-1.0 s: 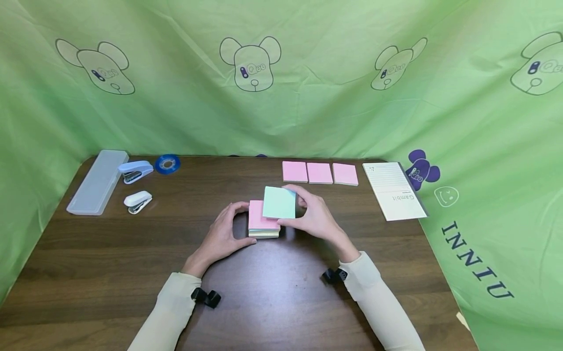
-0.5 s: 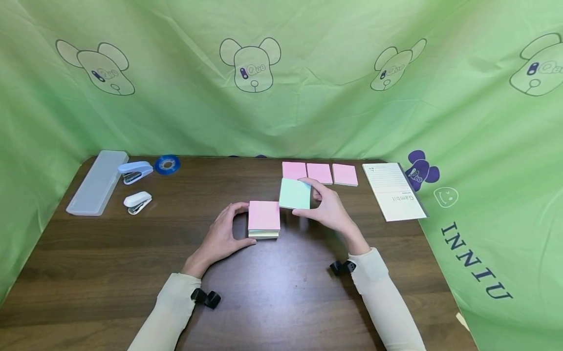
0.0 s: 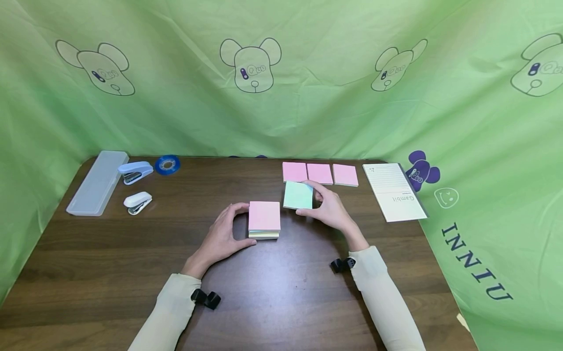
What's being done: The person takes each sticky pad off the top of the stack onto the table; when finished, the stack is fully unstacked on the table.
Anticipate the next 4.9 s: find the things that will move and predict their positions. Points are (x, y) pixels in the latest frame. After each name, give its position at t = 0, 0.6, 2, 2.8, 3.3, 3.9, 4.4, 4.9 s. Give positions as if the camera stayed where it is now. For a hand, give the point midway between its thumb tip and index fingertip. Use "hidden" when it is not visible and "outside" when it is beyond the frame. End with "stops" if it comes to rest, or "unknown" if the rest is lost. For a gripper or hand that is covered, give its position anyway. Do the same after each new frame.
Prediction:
right hand: (303, 197) (301, 203) (304, 198) (305, 197) (305, 200) (287, 211) (276, 216) (271, 218)

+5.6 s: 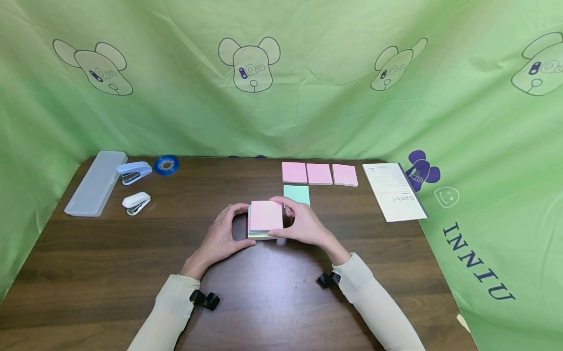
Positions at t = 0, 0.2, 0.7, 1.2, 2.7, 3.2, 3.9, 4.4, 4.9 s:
pale pink sticky pad: (267, 215) (269, 215) (277, 214) (289, 211) (324, 199) stops
right hand: (273, 219) (275, 219) (283, 218) (295, 214) (331, 201) (334, 202) (332, 201) stops

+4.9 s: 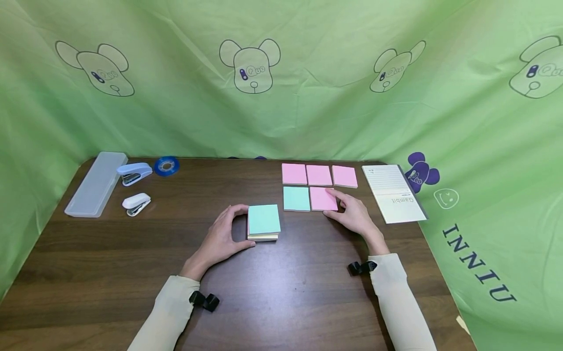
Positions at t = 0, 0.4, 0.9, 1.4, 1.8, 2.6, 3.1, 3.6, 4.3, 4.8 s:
mint green sticky pad: (264, 219) (264, 219) (264, 219) (264, 219) (264, 219) (266, 219) (270, 220) (271, 220) (279, 221) (293, 217)
right hand: (330, 201) (329, 200) (319, 201) (302, 208) (287, 213) (276, 221) (279, 221) (280, 222) (287, 222) (302, 220)

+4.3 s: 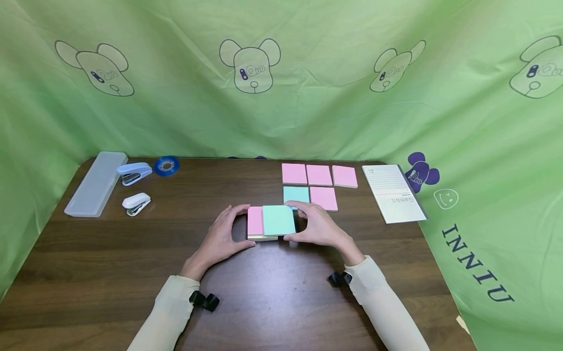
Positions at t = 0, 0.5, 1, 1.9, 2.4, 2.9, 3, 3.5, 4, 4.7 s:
mint green sticky pad: (279, 220) (293, 217) (308, 214) (333, 206) (348, 204) (354, 206) (354, 206) (353, 203) (352, 201) (350, 199)
right hand: (287, 222) (302, 220) (317, 216) (342, 210) (357, 207) (364, 210) (364, 209) (364, 207) (365, 203) (363, 202)

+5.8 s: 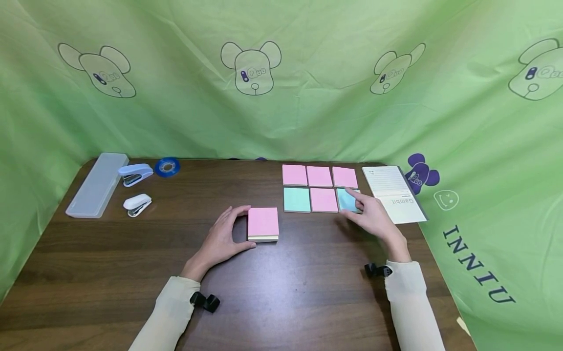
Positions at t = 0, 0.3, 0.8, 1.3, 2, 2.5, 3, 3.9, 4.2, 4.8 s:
pink sticky pad: (263, 221) (263, 221) (263, 221) (263, 221) (263, 221) (264, 221) (271, 225) (272, 227) (274, 227) (289, 224)
right hand: (348, 200) (331, 205) (311, 213) (291, 220) (276, 222) (274, 223) (281, 227) (283, 230) (284, 230) (298, 230)

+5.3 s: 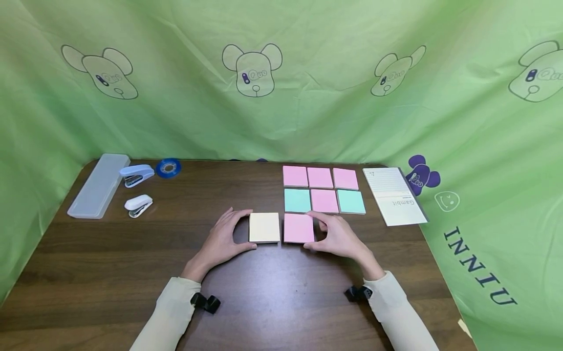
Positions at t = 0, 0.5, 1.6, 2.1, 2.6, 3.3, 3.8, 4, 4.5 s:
right hand: (309, 232) (311, 236) (309, 233) (306, 232) (293, 228) (275, 228) (279, 231) stops

